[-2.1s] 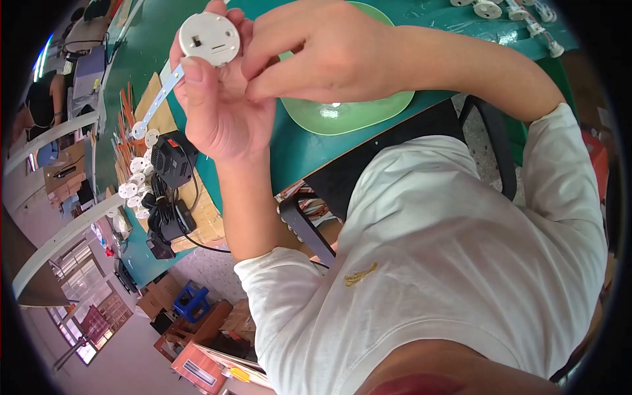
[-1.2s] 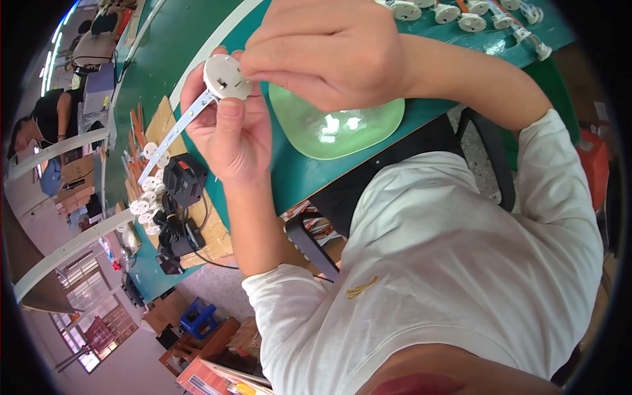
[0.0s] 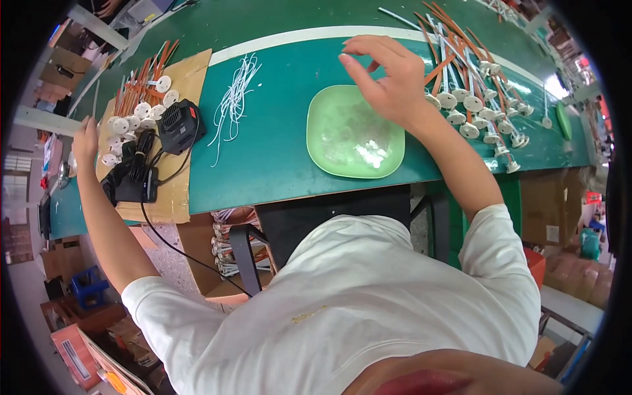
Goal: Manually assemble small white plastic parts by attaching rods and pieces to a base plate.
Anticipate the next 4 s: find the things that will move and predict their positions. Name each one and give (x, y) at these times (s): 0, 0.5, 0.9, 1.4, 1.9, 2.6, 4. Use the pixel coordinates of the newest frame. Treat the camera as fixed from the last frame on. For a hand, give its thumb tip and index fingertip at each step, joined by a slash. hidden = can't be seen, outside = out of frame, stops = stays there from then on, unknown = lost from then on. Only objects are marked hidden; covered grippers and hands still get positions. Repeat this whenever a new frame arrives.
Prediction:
LED strip with round white base: (432, 101) (432, 101) (415, 89) (336, 39) (326, 64) (324, 65) (329, 66)
left hand: (92, 121)/(90, 127) (177, 60)/(188, 49) (301, 61)/(301, 73) (311, 44)/(323, 39) (318, 69)/(324, 50) (317, 72)/(324, 57) (307, 68)/(315, 51)
right hand: (345, 58)/(344, 49) (321, 84)/(322, 75) (427, 93)/(421, 73) (340, 48)/(342, 38) (335, 72)/(324, 59) (334, 74)/(322, 59) (331, 76)/(326, 60)

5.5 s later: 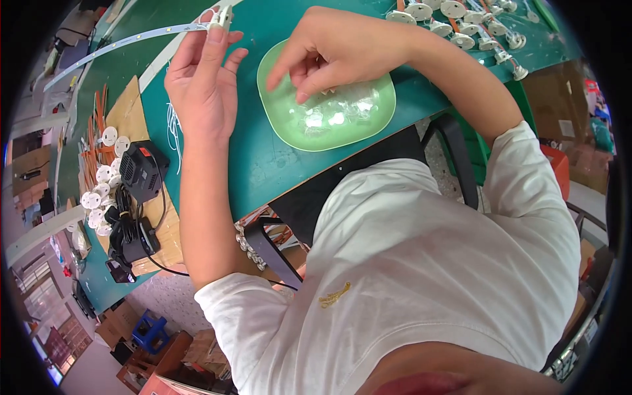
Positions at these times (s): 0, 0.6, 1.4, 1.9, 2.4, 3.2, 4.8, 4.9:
LED strip with round white base: (219, 22) (223, 24) (239, 25) (238, 25) (216, 28) (230, 29) (78, 157) (81, 162)
left hand: (209, 35)/(214, 15) (215, 33)/(219, 19) (225, 36)/(235, 16) (215, 36)/(235, 22) (185, 43)/(213, 21) (217, 47)/(218, 14) (88, 153)/(81, 161) (91, 157)/(85, 167)
right hand: (305, 99)/(292, 92) (290, 71)/(284, 72) (288, 53)/(278, 46) (281, 57)/(272, 53) (288, 77)/(285, 67) (287, 37)/(283, 22) (261, 34)/(265, 20) (260, 35)/(264, 21)

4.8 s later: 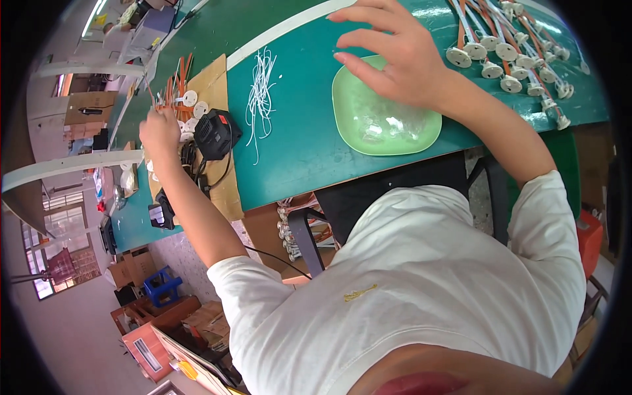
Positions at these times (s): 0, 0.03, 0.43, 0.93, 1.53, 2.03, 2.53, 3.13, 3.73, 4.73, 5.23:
LED strip with round white base: (475, 50) (475, 50) (475, 50) (457, 36) (429, 17) (349, 46) (353, 51) (365, 56) (324, 30) (336, 46) (338, 48)
left hand: (167, 104)/(158, 109) (169, 108)/(160, 115) (180, 85)/(165, 93) (321, 28)/(334, 39) (330, 34)/(335, 45) (338, 42)/(364, 42) (341, 47)/(368, 46) (343, 51)/(376, 52) (303, 26)/(329, 30) (319, 26)/(345, 35) (323, 25)/(345, 34)
right hand: (345, 51)/(349, 42) (344, 51)/(348, 43) (347, 60)/(351, 51) (419, 54)/(406, 38) (438, 18)/(431, 10) (371, 46)/(349, 37) (372, 48)/(354, 36) (376, 55)/(357, 45) (377, 79)/(376, 68) (381, 121)/(381, 115) (380, 110)/(372, 109)

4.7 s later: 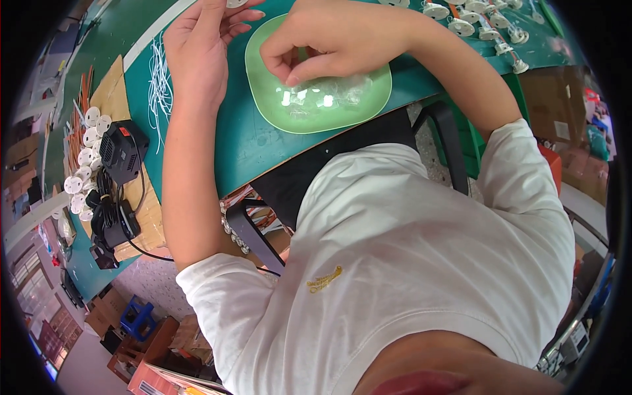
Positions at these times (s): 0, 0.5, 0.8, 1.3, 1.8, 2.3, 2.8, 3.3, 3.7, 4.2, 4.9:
LED strip with round white base: (235, 3) (238, 5) outside (220, 4) (226, 10) (223, 4) outside outside (80, 54) (60, 157) hidden
left hand: outside outside outside (217, 18)/outside (218, 29)/outside (214, 20)/outside outside outside (89, 52)/(92, 59) (77, 156)/(62, 174) outside/(251, 2)
right hand: (306, 83)/(304, 76) (302, 69)/(291, 71) (268, 6)/(258, 2) outside (290, 6)/outside (278, 0)/outside outside outside outside (253, 18)/(275, 13) outside

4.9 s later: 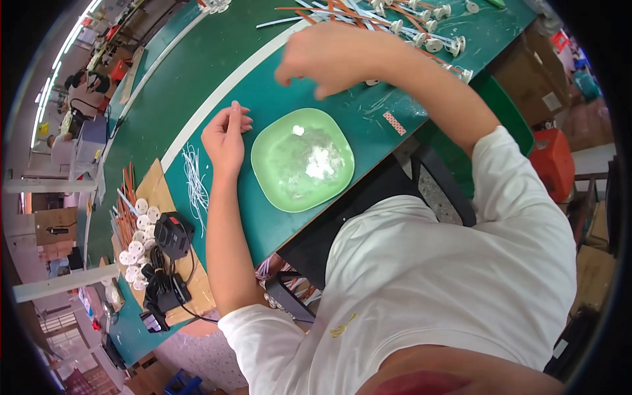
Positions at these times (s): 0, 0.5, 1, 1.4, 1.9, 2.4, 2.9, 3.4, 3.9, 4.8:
LED strip with round white base: (371, 81) (237, 102) (236, 98) (236, 108) (232, 116) (240, 116) (246, 115) (252, 115) (220, 113) (225, 123)
left hand: (234, 104)/(247, 112) (221, 108)/(245, 116) (237, 114)/(232, 103) (239, 117)/(232, 108) (228, 121)/(222, 107) (216, 122)/(227, 95) (237, 114)/(235, 101) (263, 124)/(255, 109) (236, 125)/(213, 98) (235, 143)/(221, 107)
right hand: (323, 83)/(303, 76) (256, 113)/(239, 99) (245, 103)/(239, 86) (250, 109)/(241, 95) (248, 105)/(240, 94) (243, 111)/(241, 93) (302, 165)/(282, 159) (304, 168)/(306, 163) (251, 118)/(245, 116) (257, 128)/(251, 123)

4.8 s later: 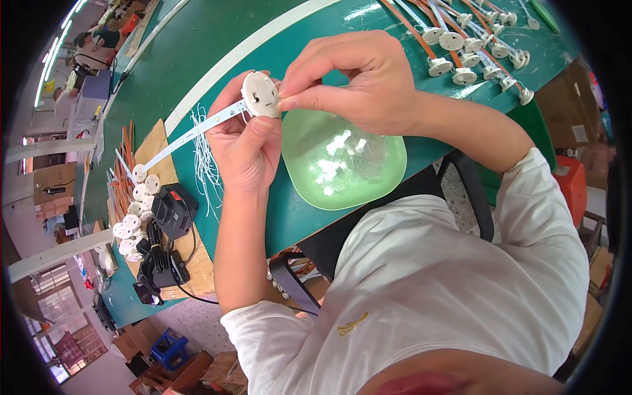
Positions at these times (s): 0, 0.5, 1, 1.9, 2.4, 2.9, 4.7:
LED strip with round white base: (258, 96) (251, 94) (259, 94) (130, 186) (110, 207) hidden hidden
LED strip with round white base: (439, 66) (439, 66) (439, 66) (439, 66) (439, 66) (439, 66) (283, 79)
left hand: (266, 123)/(249, 69) (260, 118)/(242, 70) (269, 118)/(244, 72) (168, 68)/(155, 60) (109, 209)/(108, 219) (227, 68)/(237, 63) (274, 83)/(295, 74)
right hand: (297, 105)/(291, 98) (291, 105)/(281, 98) (294, 97)/(285, 90) (298, 64)/(284, 50) (284, 79)/(276, 67) (290, 74)/(292, 68) (306, 79)/(305, 69)

